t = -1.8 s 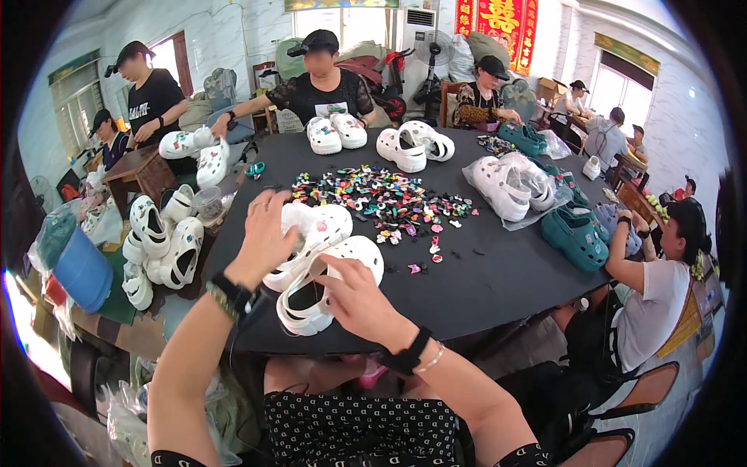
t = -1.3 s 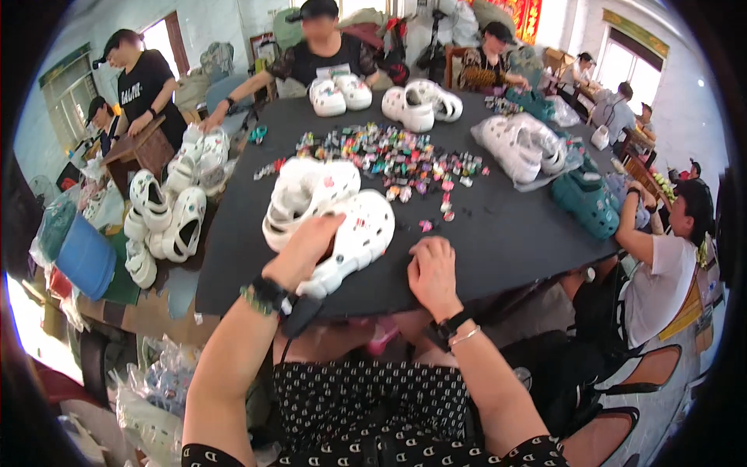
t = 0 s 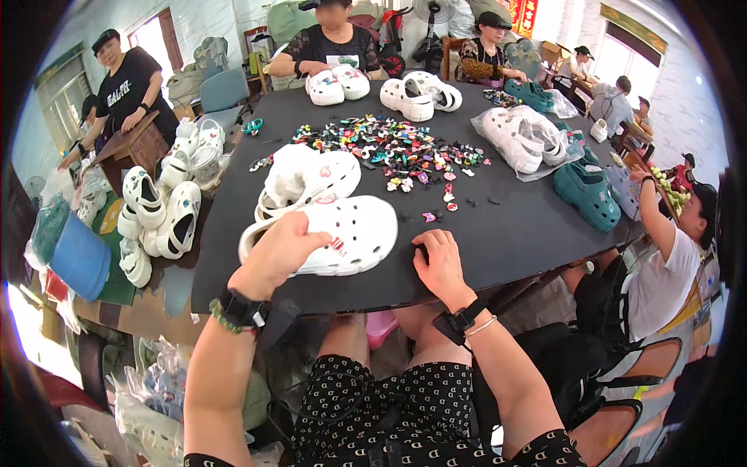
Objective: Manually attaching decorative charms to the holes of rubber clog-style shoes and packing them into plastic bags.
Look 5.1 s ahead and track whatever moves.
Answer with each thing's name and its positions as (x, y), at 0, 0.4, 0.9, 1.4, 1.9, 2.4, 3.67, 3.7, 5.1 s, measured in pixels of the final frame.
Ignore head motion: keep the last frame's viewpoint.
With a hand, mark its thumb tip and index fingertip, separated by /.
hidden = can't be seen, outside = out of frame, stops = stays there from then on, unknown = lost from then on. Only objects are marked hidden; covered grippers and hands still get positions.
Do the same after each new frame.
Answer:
white clog with yellow and red charms: (327, 237) (305, 250) (302, 254) (297, 254) (304, 257) (305, 267) (309, 264) (311, 264) (313, 241)
small yellow charm: hidden hidden (403, 211) (307, 245) hidden hidden hidden hidden (318, 217)
left hand: (329, 240)/(335, 228) (305, 235)/(313, 232) (314, 242)/(321, 235) (311, 241)/(319, 235) (299, 242)/(305, 232) (297, 242)/(301, 241) (297, 239)/(270, 261) (298, 237)/(271, 259) (315, 211)/(291, 196)
right hand: (421, 251)/(420, 242) (404, 229)/(410, 208) (406, 213)/(410, 208) (323, 253)/(321, 241) (317, 250)/(319, 241) (310, 246)/(312, 245) (299, 243)/(304, 195) (300, 243)/(304, 197) (405, 252)/(410, 238)

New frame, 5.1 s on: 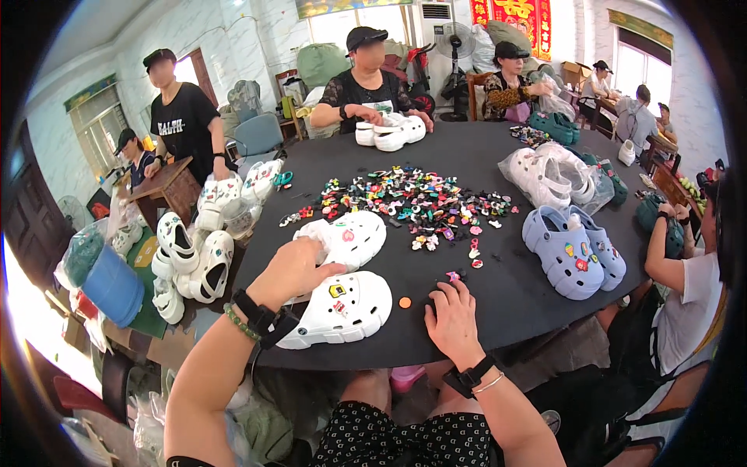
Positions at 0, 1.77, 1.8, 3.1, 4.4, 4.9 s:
white clog with pink charm: (341, 242) (340, 241) (340, 240) (353, 256) stops
left hand: (341, 271)/(319, 255) (323, 279)/(322, 256) (324, 278)/(323, 257) (300, 290)/(308, 272) (344, 265)/(329, 262) (348, 277)/(338, 272)

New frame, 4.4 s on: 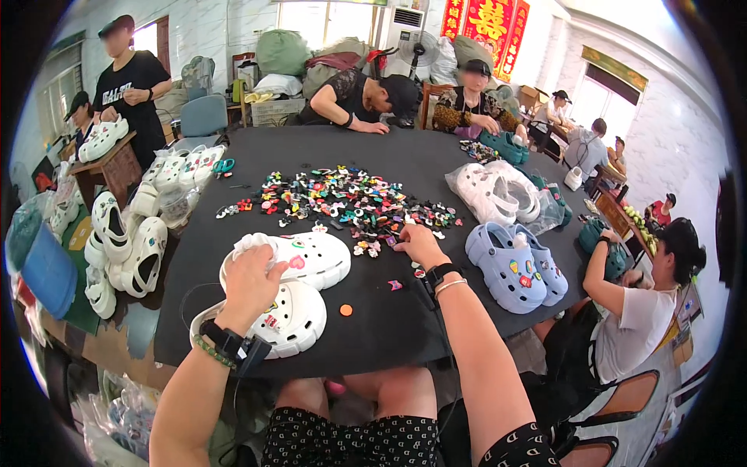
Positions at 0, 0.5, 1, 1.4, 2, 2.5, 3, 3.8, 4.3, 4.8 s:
small purple charm: hidden hidden (396, 241) (395, 241) (328, 252) hidden hidden hidden hidden hidden
left hand: (285, 267)/(270, 262) (290, 280)/(279, 275) (289, 279)/(279, 272) (293, 278)/(279, 275) (294, 279)/(283, 274) (303, 278)/(293, 268) (307, 277)/(301, 264) (308, 275)/(302, 263) (310, 274)/(304, 262) (277, 263)/(272, 248)
right hand: (397, 250)/(403, 239) (412, 258)/(416, 251) (400, 260)/(403, 248) (401, 236)/(399, 228) (336, 256)/(334, 250) (342, 255)/(336, 250) (346, 259)/(329, 224) (344, 251)/(332, 226) (343, 252)/(335, 228) (393, 267)/(396, 247)

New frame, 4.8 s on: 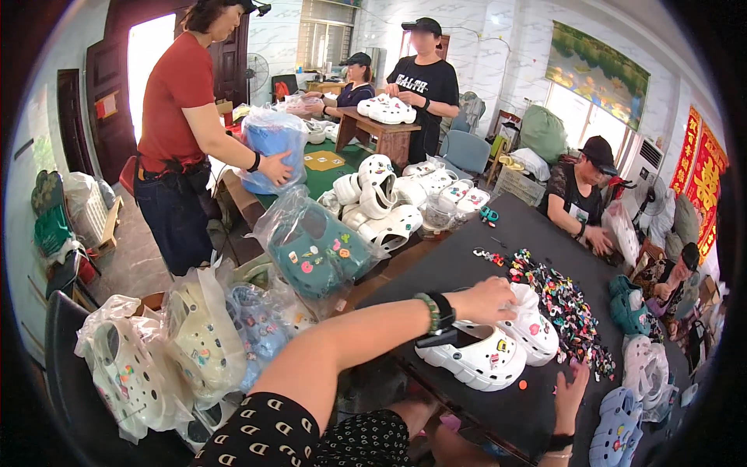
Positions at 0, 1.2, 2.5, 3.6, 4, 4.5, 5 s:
white clog with yellow and red charms: (473, 354) (473, 354) (473, 354) (465, 342) (440, 233) (398, 167) (390, 219)
white clog with pink charm: (523, 321) (523, 322) (526, 324) (488, 295) (439, 176) (353, 148) (299, 195)
small yellow charm: (503, 347) (503, 347) (503, 347) (501, 329) (464, 205) (406, 150) hidden
left hand: (511, 319)/(511, 306) (473, 316)/(501, 299) (478, 320)/(490, 311) (466, 320)/(470, 308) (423, 208)/(425, 200) (375, 171)/(357, 159) (323, 184)/(307, 169)
right hand: (559, 376)/(571, 364) (545, 400)/(554, 392) (545, 402)/(556, 392) (543, 400)/(552, 392) (550, 404)/(559, 393) (552, 399)/(557, 392) (550, 405)/(556, 396)

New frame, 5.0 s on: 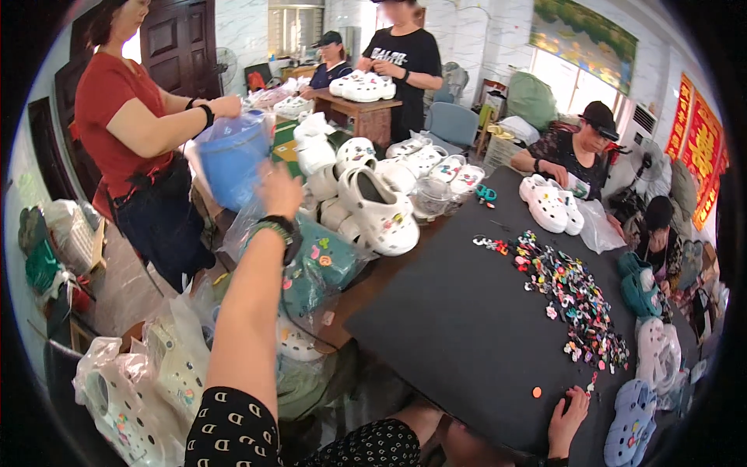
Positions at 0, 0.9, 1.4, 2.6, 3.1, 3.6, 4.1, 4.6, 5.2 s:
white clog with yellow and red charms: (379, 212) (379, 212) (379, 212) (236, 261) (236, 256) (279, 246) (289, 247) stops
pair of teal clogs with charms: (306, 259) (286, 248) (514, 321) (510, 347) (510, 347) (510, 347) (510, 347) (517, 342) (516, 350)
clear plastic bag: (298, 252) (265, 226) (499, 309) (490, 347) (490, 347) (490, 347) (490, 347) (497, 338) (499, 342)
left hand: (300, 180)/(280, 165) (254, 122)/(251, 139) (501, 242)/(513, 245) (255, 256)/(221, 238) (243, 255)/(219, 258) (349, 248)/(343, 239) (486, 346)/(506, 322) (488, 346)/(495, 333) (495, 358)/(495, 349)

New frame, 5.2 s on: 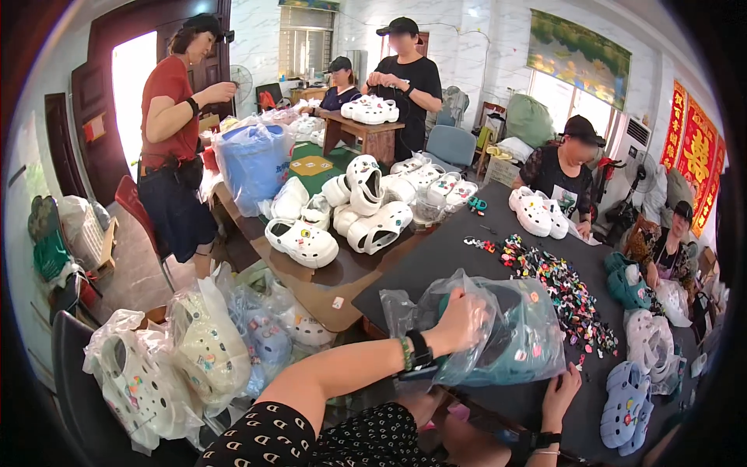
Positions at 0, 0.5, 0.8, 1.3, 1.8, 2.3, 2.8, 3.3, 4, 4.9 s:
pair of teal clogs with charms: (502, 332) (494, 362) (491, 374) (489, 385) (478, 349) (486, 365) (509, 395) (499, 390) (461, 347) (508, 325)
clear plastic bag: (488, 329) (477, 358) (476, 371) (470, 376) (462, 348) (484, 367) (501, 393) (526, 405) (593, 382) (577, 397)
left hand: (479, 333)/(479, 324) (462, 364)/(466, 355) (451, 379)/(467, 358) (445, 380)/(460, 373) (433, 359)/(453, 344) (444, 375)/(462, 358) (456, 405)/(478, 392) (450, 398)/(471, 383) (414, 363)/(431, 344) (452, 409)/(464, 394)
right hand: (556, 380)/(564, 371) (561, 371)/(558, 377) (583, 369)/(576, 373) (593, 360)/(587, 367) (571, 400)/(560, 388) (581, 401)/(577, 405) (604, 371)/(593, 376) (621, 384)/(613, 394) (650, 417)/(649, 416) (621, 456)/(637, 452)

